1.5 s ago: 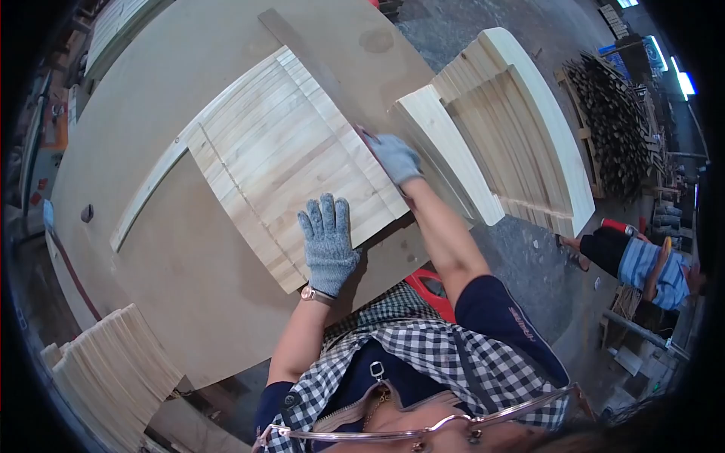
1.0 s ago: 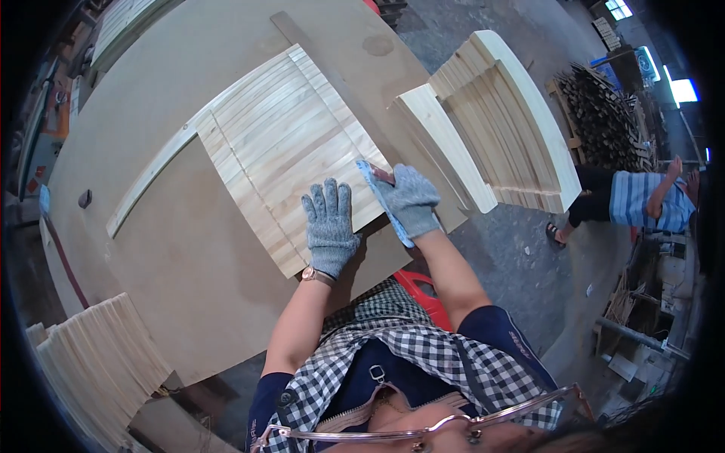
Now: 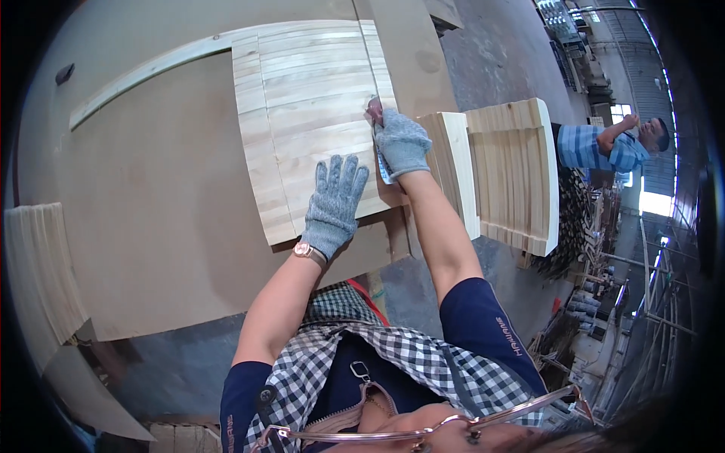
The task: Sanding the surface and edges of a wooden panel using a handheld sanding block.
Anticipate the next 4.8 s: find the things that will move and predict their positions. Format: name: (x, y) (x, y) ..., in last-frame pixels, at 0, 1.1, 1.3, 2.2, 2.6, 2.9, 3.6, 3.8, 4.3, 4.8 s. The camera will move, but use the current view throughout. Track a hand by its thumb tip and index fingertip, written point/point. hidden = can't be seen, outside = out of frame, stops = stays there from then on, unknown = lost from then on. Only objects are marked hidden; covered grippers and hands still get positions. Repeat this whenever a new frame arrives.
folded red sandpaper with blue backing: (377, 125) (414, 226) (398, 186) (356, 30) (354, 81) (280, 145) (330, 157) (285, 102) (267, 121) (274, 83)
left hand: (355, 213)/(364, 170) (349, 211)/(357, 167) (345, 210)/(353, 166) (345, 215)/(355, 175) (313, 238)/(293, 189) (283, 231)/(262, 193) (284, 231)/(263, 193) (285, 234)/(266, 194) (286, 239)/(266, 198) (282, 240)/(264, 203)
right hand: (376, 122)/(385, 128) (415, 222)/(421, 235) (403, 183)/(414, 192) (354, 18)/(364, 25) (352, 65)/(367, 74) (284, 146)/(296, 152) (328, 159)/(337, 159) (287, 99)/(299, 109) (271, 127)/(281, 128) (286, 85)/(288, 82)

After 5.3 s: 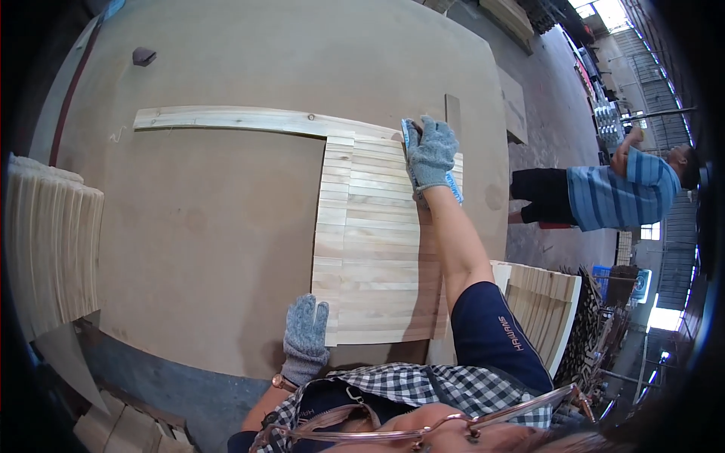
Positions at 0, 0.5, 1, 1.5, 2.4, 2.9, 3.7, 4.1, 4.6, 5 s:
folded red sandpaper with blue backing: (411, 140) (407, 142) (414, 140) (362, 146) (343, 245) (352, 307) (343, 361) (348, 335) (335, 284) (339, 332)
left hand: (327, 335)/(323, 305) (327, 336)/(324, 303) (326, 337)/(328, 302) (331, 326)/(327, 295) (330, 325)/(320, 292) (338, 324)/(334, 295) (333, 337)/(328, 304) (337, 333)/(325, 299) (338, 333)/(329, 296) (334, 328)/(329, 294)
right hand: (414, 128)/(423, 122) (395, 162)/(405, 142) (406, 149)/(416, 131) (361, 157)/(358, 145) (343, 246)/(346, 231) (348, 311)/(352, 299) (344, 315)/(345, 297) (345, 279)/(346, 266) (347, 232)/(349, 227) (345, 275)/(347, 265)

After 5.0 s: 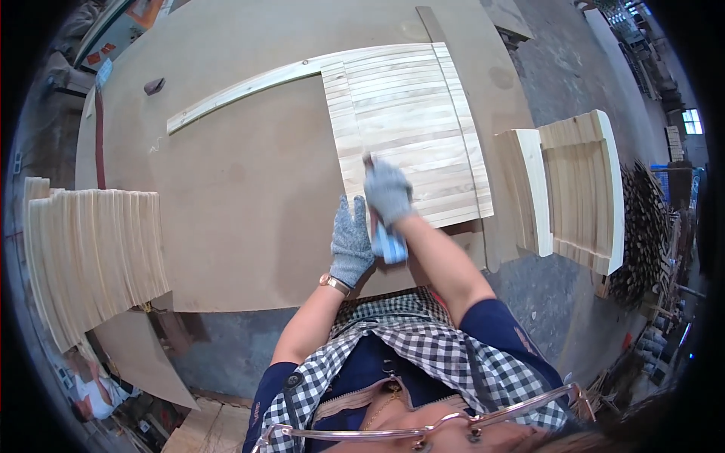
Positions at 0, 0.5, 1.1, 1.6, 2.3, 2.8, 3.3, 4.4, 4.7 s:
folded red sandpaper with blue backing: (385, 238) (411, 284) (367, 244) (386, 294) (380, 229) (404, 283) (374, 290) (365, 277) (380, 278)
left hand: (379, 235)/(363, 197) (386, 237)/(354, 197) (365, 224)/(339, 196) (369, 232)/(337, 203) (378, 236)/(349, 203) (383, 240)/(351, 204) (380, 239)/(352, 203) (373, 232)/(360, 194) (379, 238)/(362, 198)
right hand: (375, 177)/(376, 170) (405, 244)/(409, 244) (365, 194)/(364, 184) (362, 234)/(368, 219) (368, 174)/(372, 172) (398, 232)/(401, 226) (381, 261)/(388, 240) (378, 241)/(384, 230) (385, 223)/(389, 216)

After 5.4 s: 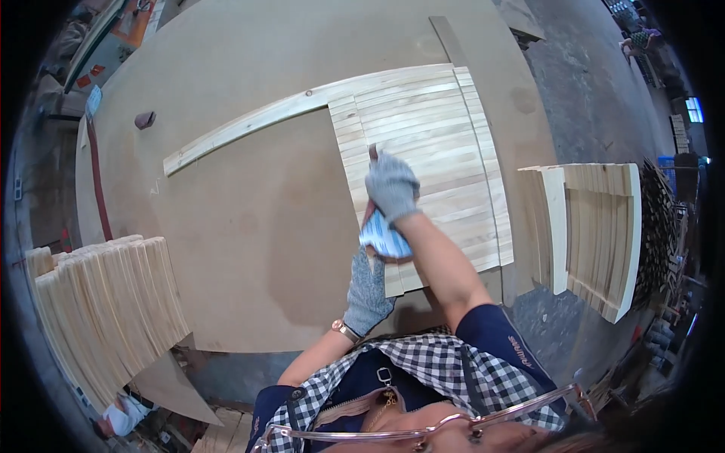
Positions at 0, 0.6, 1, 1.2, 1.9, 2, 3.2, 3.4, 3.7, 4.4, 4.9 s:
folded red sandpaper with blue backing: (381, 230) (400, 276) (385, 243) (376, 234) (366, 165) (380, 220) (362, 154) (391, 259) (385, 217) (437, 302) (425, 321)
left hand: (396, 287)/(377, 251) (393, 291)/(377, 260) (393, 296)/(375, 259) (391, 301)/(376, 261) (393, 298)/(379, 263) (390, 290)/(373, 262) (417, 292)/(412, 253) (409, 293)/(401, 253) (400, 282)/(385, 244) (398, 275)/(371, 244) (407, 270)/(376, 242)
right hand: (377, 184)/(378, 171) (384, 213)/(380, 195) (376, 189)/(375, 168) (371, 178)/(372, 159) (360, 117)/(359, 109) (363, 151)/(360, 135) (359, 101)/(357, 98) (375, 208)/(372, 192) (378, 178)/(378, 172) (398, 267)/(398, 249) (411, 269)/(408, 249)

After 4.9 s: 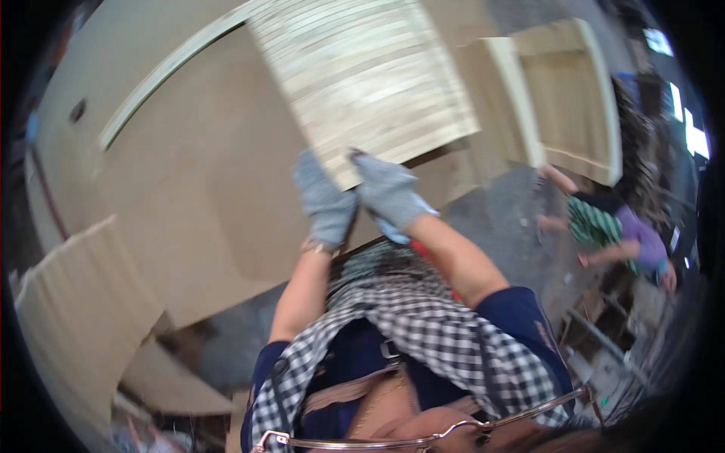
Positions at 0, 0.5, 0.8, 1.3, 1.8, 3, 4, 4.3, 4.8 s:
folded red sandpaper with blue backing: (391, 229) (350, 139) (373, 163) (395, 196) (381, 247) (378, 230) (363, 188) (374, 244) (361, 216)
left hand: (356, 177)/(313, 152) (356, 175)/(311, 153) (357, 180)/(313, 155) (360, 182)/(321, 153) (356, 189)/(312, 158) (356, 181)/(322, 152) (356, 189)/(305, 160) (356, 191)/(305, 161) (345, 191)/(304, 169)
right hand: (359, 173)/(350, 151) (354, 156)/(344, 135) (368, 131)/(364, 117) (392, 202)/(392, 196) (362, 193)/(354, 169) (368, 190)/(365, 166) (360, 198)/(361, 187) (359, 195)/(355, 177) (334, 153)/(329, 136)

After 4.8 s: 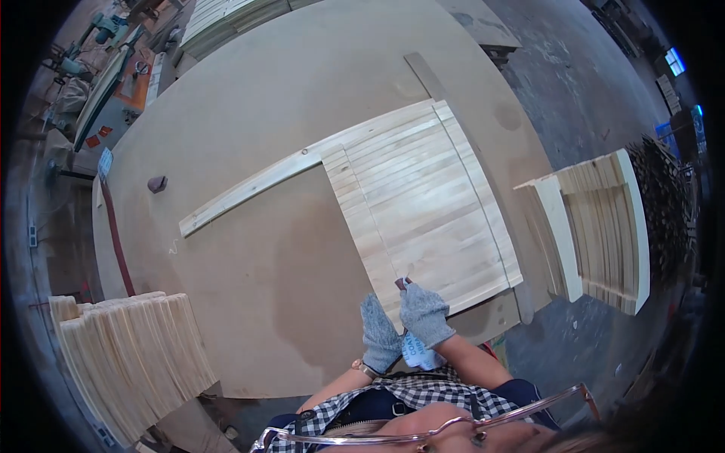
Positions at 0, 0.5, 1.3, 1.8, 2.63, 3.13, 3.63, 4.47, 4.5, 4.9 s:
folded red sandpaper with blue backing: (416, 349) (404, 290) (411, 314) (479, 356) (487, 329) (457, 357) (430, 344) (521, 335) (516, 340) (514, 325)
left hand: (408, 323)/(376, 299) (419, 318)/(394, 296) (411, 321)/(378, 294) (417, 318)/(384, 288) (417, 320)/(384, 293) (411, 314)/(377, 286) unknown
right hand: (404, 294)/(402, 277) (392, 236)/(387, 217) (394, 264)/(391, 245) (482, 312)/(487, 296) (499, 282)/(504, 270) (467, 317)/(476, 300) (447, 300)/(465, 285) (503, 295)/(511, 278) (506, 299)/(515, 280) (496, 294)/(507, 275)

